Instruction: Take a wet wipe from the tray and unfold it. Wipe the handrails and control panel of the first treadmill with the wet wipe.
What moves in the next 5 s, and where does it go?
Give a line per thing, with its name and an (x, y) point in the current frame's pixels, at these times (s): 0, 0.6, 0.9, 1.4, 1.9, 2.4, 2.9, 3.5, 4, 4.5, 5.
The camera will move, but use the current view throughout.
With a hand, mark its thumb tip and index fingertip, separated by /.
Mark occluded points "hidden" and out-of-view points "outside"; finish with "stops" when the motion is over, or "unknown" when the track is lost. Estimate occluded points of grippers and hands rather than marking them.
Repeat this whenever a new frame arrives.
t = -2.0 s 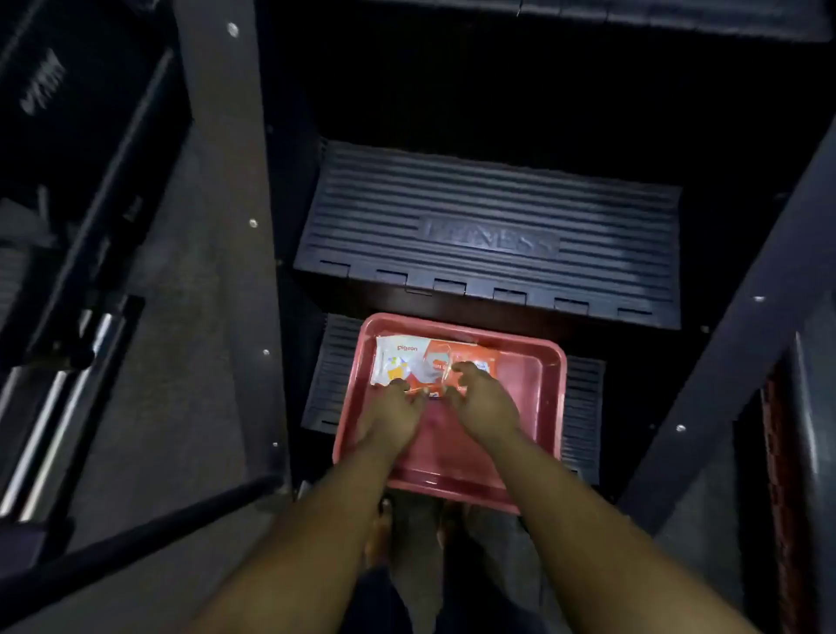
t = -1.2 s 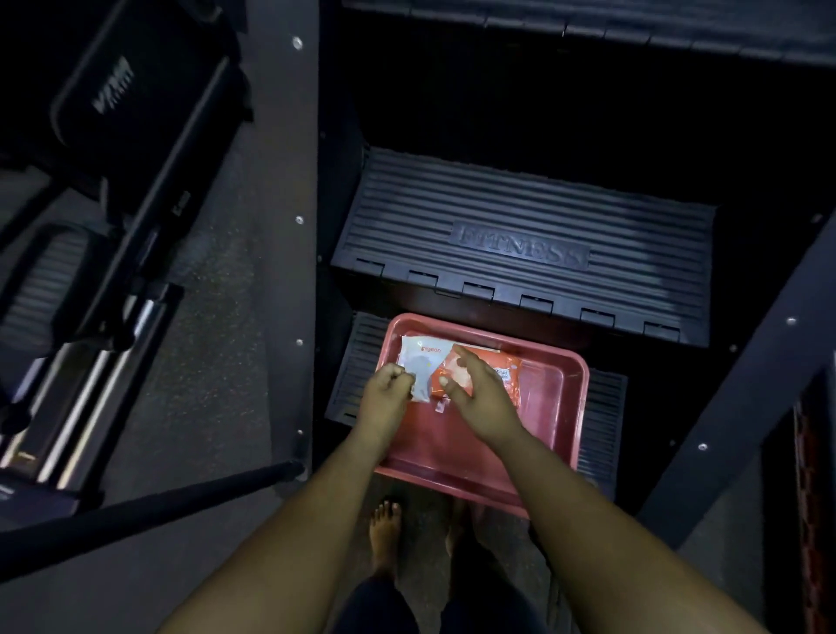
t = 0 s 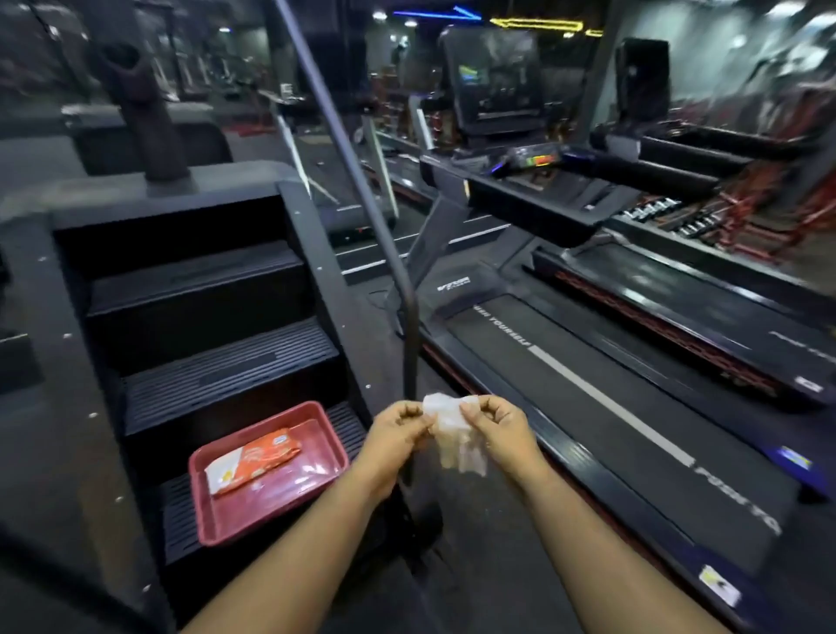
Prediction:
white wet wipe: (455, 430) (617, 357) (615, 298) (594, 238) (595, 183) (581, 180) (592, 174) (567, 206) (553, 199) (555, 205) (566, 201)
left hand: (435, 418)/(433, 415) (593, 344)/(600, 335) (598, 277)/(603, 283) (581, 229)/(585, 227) (586, 179)/(582, 181) (577, 174)/(582, 175) (584, 172)/(588, 170) (533, 208)/(556, 196) (525, 207)/(550, 193) stops
right hand: (462, 407)/(462, 411) (631, 354)/(626, 344) (633, 283)/(630, 292) (606, 243)/(607, 233) (603, 178)/(602, 178) (587, 167)/(584, 176) (598, 165)/(595, 170) (548, 212)/(563, 208) (514, 210)/(554, 203) (518, 208)/(560, 207) (536, 201)/(573, 206)

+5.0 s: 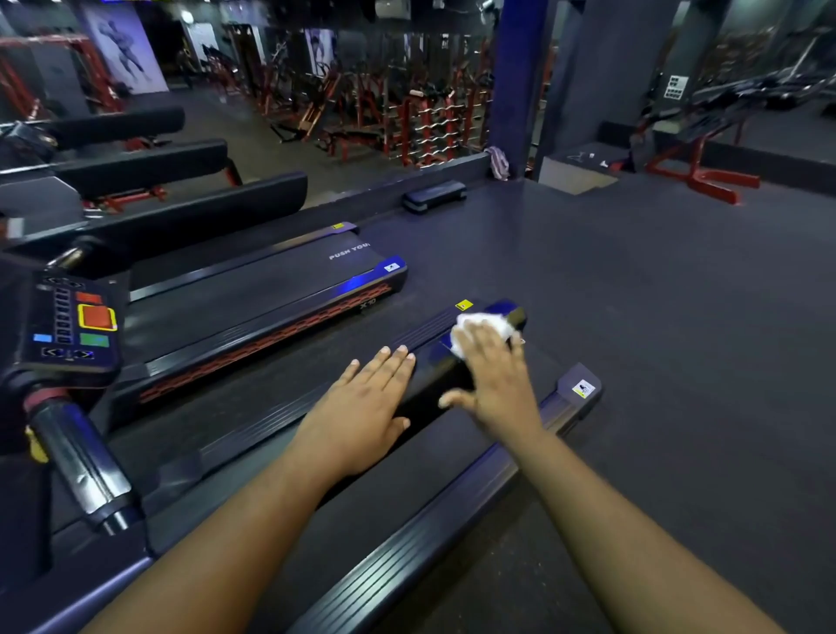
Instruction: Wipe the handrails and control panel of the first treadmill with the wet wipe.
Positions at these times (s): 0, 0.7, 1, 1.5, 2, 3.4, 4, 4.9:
white wet wipe: (481, 333) (511, 338) (476, 378) (478, 339) (435, 362) (333, 433) (234, 499) (256, 540)
left hand: (410, 411)/(410, 347) (395, 424)/(408, 358) (394, 425)/(408, 358) (391, 429)/(396, 358) (297, 510)/(290, 411) (209, 596)/(181, 461) outside/(124, 488) outside/(140, 485)
right hand: (438, 386)/(458, 327) (476, 330)/(522, 321) (438, 382)/(485, 366) (439, 360)/(467, 320) (387, 394)/(428, 337) (282, 469)/(306, 416) (153, 571)/(216, 481) (141, 579)/(292, 492)

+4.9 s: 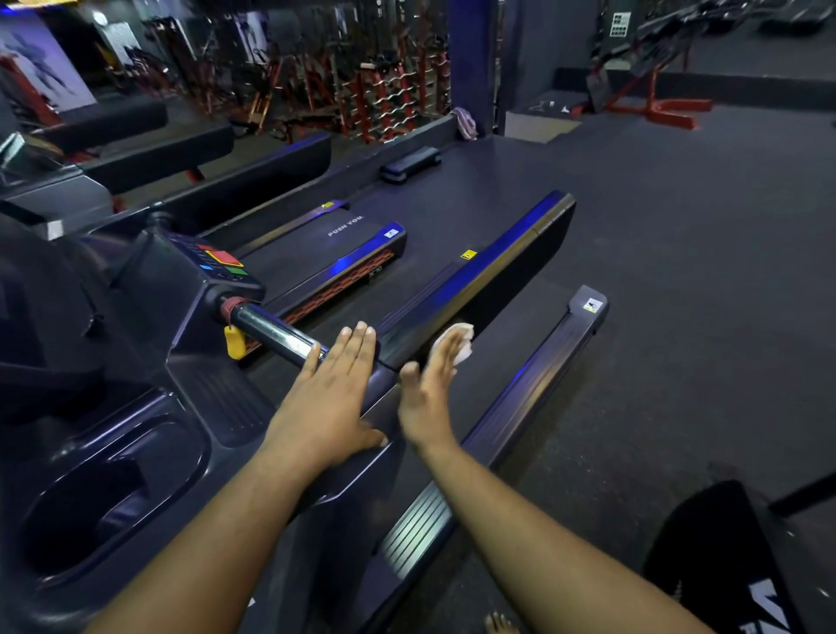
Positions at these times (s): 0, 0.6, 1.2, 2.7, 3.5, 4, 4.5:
white wet wipe: (453, 342) (389, 342) (436, 310) (531, 235) (555, 244) (538, 258) (505, 252)
left hand: (392, 427)/(366, 319) (392, 420)/(347, 317) (406, 412)/(368, 311) (460, 343)/(452, 274) (463, 343)/(452, 271) (446, 359)/(429, 280) (406, 401)/(373, 321)
right hand: (403, 358)/(454, 326) (363, 461)/(365, 354) (406, 383)/(416, 305) (496, 248)/(523, 225) (543, 225)/(555, 240) (526, 228)/(545, 252) (467, 285)/(488, 244)

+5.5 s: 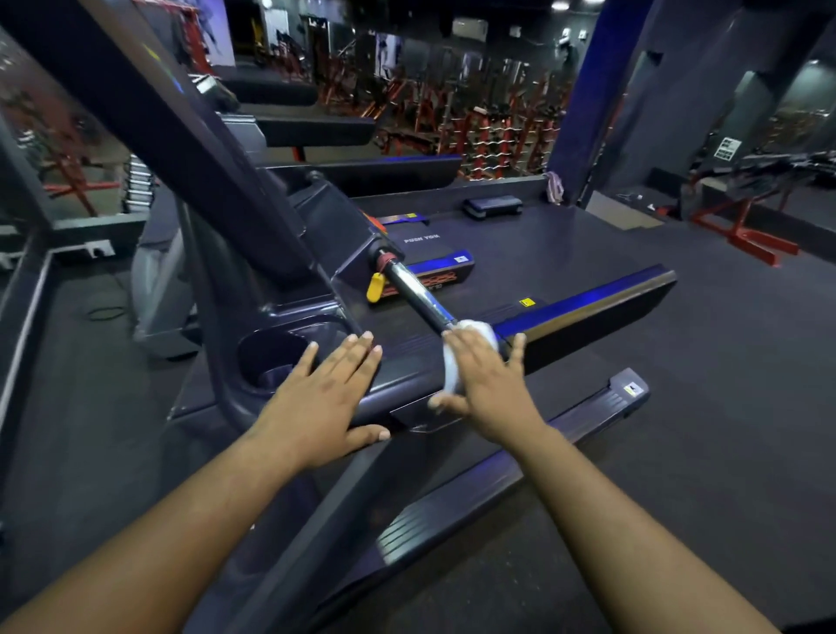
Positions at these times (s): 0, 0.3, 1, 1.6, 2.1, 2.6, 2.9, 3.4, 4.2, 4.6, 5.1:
white wet wipe: (469, 346) (387, 369) (348, 383) (331, 360) (376, 368) (472, 348) (503, 331) (541, 320) (571, 350) (575, 314) (647, 329)
left hand: (391, 424)/(377, 339) (352, 435)/(327, 356) (306, 433)/(277, 335) (270, 435)/(243, 331) (276, 436)/(250, 330) (419, 420)/(413, 331) (470, 401)/(460, 323) (505, 390)/(498, 316) (500, 389)/(506, 312) (535, 371)/(525, 302) (637, 342)/(633, 293)
right hand: (429, 394)/(447, 329) (341, 452)/(363, 367) (325, 456)/(324, 387) (287, 397)/(333, 330) (320, 437)/(359, 359) (424, 411)/(455, 335) (459, 396)/(476, 328) (502, 376)/(513, 317) (547, 326)/(564, 342) (521, 356)/(538, 309) (662, 323)/(677, 299)

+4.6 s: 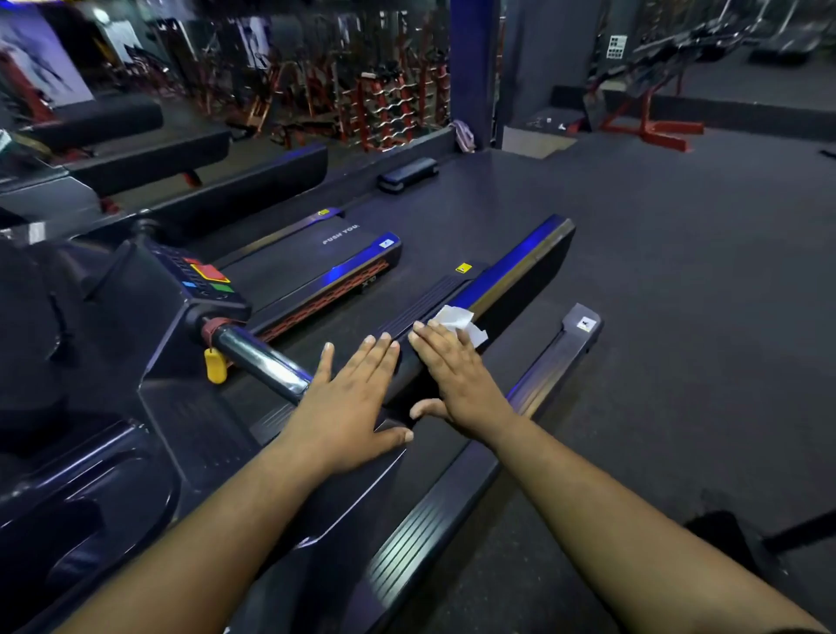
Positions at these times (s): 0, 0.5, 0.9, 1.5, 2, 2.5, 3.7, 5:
white wet wipe: (457, 325) (547, 313) (645, 300) (698, 244) (703, 206) (645, 173) (454, 102) (366, 81)
left hand: (419, 425)/(392, 333) (538, 334)/(520, 274) (615, 286)/(616, 290) (712, 217)/(706, 224) (725, 182)/(714, 188) (643, 169)/(630, 183) (437, 105)/(442, 104) (359, 65)/(373, 89)
right hand: (407, 401)/(416, 331) (562, 299)/(569, 268) (656, 285)/(660, 270) (716, 247)/(715, 248) (721, 213)/(729, 215) (657, 157)/(655, 163) (457, 91)/(457, 92) (340, 67)/(349, 70)

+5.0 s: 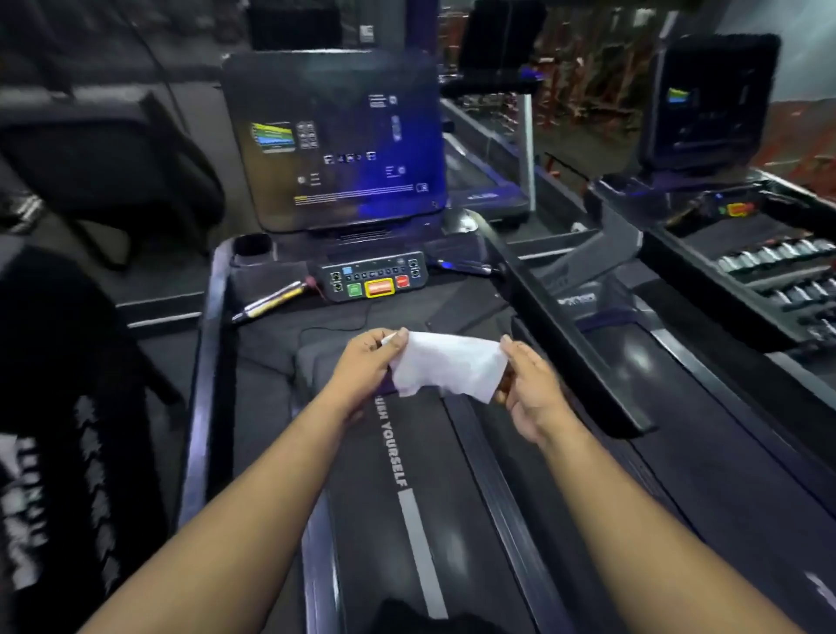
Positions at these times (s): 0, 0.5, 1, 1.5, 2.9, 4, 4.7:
white wet wipe: (447, 363) (378, 380) (262, 508) (203, 471) (207, 503) (212, 451) (213, 508)
left hand: (412, 332)/(403, 357) (361, 382)/(379, 402) (259, 492)/(263, 491) (135, 533)/(146, 519) (184, 508)/(169, 486) (186, 506)/(167, 486) (190, 480)/(172, 459)
right hand: (498, 342)/(494, 354) (371, 404)/(364, 405) (269, 497)/(263, 484) (214, 497)/(204, 476) (178, 559)/(211, 508) (185, 477)/(219, 451) (185, 557)/(217, 511)

